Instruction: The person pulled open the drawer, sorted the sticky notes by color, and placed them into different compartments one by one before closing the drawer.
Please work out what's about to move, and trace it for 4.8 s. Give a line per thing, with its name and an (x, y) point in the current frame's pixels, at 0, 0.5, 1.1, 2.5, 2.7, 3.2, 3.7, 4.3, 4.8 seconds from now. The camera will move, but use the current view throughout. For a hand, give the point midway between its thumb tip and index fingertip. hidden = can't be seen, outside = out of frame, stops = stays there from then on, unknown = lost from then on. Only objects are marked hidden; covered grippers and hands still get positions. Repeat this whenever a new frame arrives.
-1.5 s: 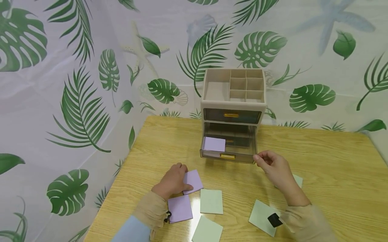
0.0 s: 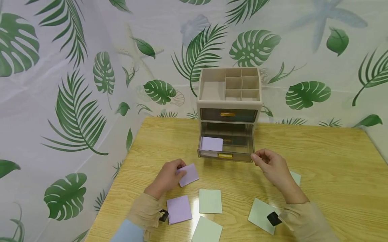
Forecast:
purple sticky note pad: (187, 175) (185, 166) (190, 145) (214, 135) (215, 137) (213, 138) (213, 140) stops
left hand: (193, 166) (190, 157) (194, 135) (219, 126) (221, 127) (220, 128) (219, 131) (218, 135) (217, 137)

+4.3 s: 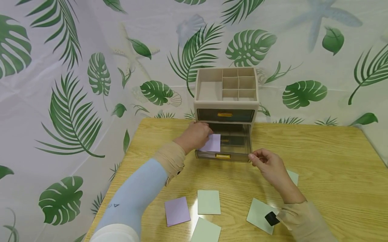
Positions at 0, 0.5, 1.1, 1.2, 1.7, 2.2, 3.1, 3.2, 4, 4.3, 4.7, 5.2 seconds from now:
left hand: (215, 135) (214, 138) (214, 138) (213, 138) (215, 138) (217, 136) (187, 156) (186, 159) (190, 186) (190, 195) (188, 198) (188, 199)

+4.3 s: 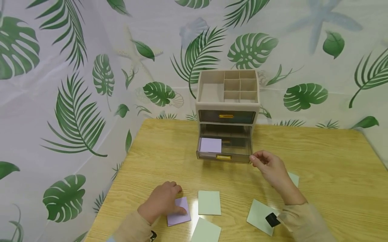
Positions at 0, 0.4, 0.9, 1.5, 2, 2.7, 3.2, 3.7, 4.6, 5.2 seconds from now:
purple sticky note pad: (178, 211) (178, 211) (178, 211) (179, 209) (179, 206) (179, 193) (181, 178) (190, 162) (206, 138) (212, 137)
left hand: (191, 195) (189, 199) (189, 199) (190, 196) (190, 191) (188, 178) (191, 165) (199, 150) (214, 126) (221, 127)

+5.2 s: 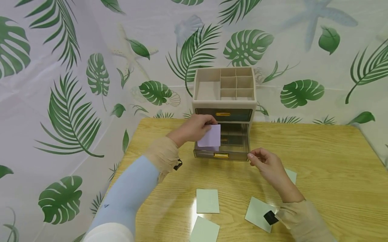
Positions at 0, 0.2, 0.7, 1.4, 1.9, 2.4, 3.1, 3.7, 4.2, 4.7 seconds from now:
purple sticky note pad: (209, 136) (210, 137) (209, 139) (209, 141) stops
left hand: (219, 125) (219, 127) (219, 129) (218, 133) (217, 136) (217, 137) (217, 138) (207, 131) (197, 142) (202, 152)

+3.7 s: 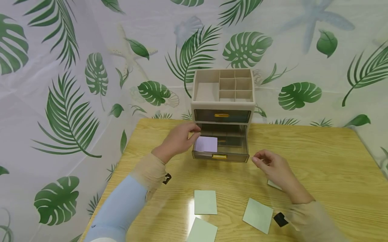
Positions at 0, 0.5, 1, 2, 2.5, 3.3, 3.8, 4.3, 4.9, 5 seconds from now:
purple sticky note pad: (206, 144) (206, 144) (206, 144) (206, 144) (207, 142) (207, 136) (207, 130) (208, 127) hidden hidden
translucent drawer with gold handle: (221, 148) (221, 148) (221, 148) (221, 147) (221, 146) (221, 141) (221, 137) (221, 133) stops
left hand: (206, 132) (195, 143) (200, 153) (202, 156) (202, 155) (202, 148) (203, 142) (203, 138) (204, 135) (204, 135)
right hand: (253, 155) (253, 157) (249, 158) (245, 160) (246, 159) (245, 153) (244, 147) (245, 142) (245, 139) (245, 138)

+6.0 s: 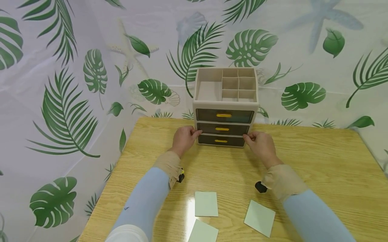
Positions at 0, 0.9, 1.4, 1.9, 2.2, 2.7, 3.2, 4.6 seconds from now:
left hand: (204, 133) (208, 125) stops
right hand: (247, 137) (230, 144) (225, 141) (225, 139) (225, 139) (225, 140) (226, 141) (225, 147)

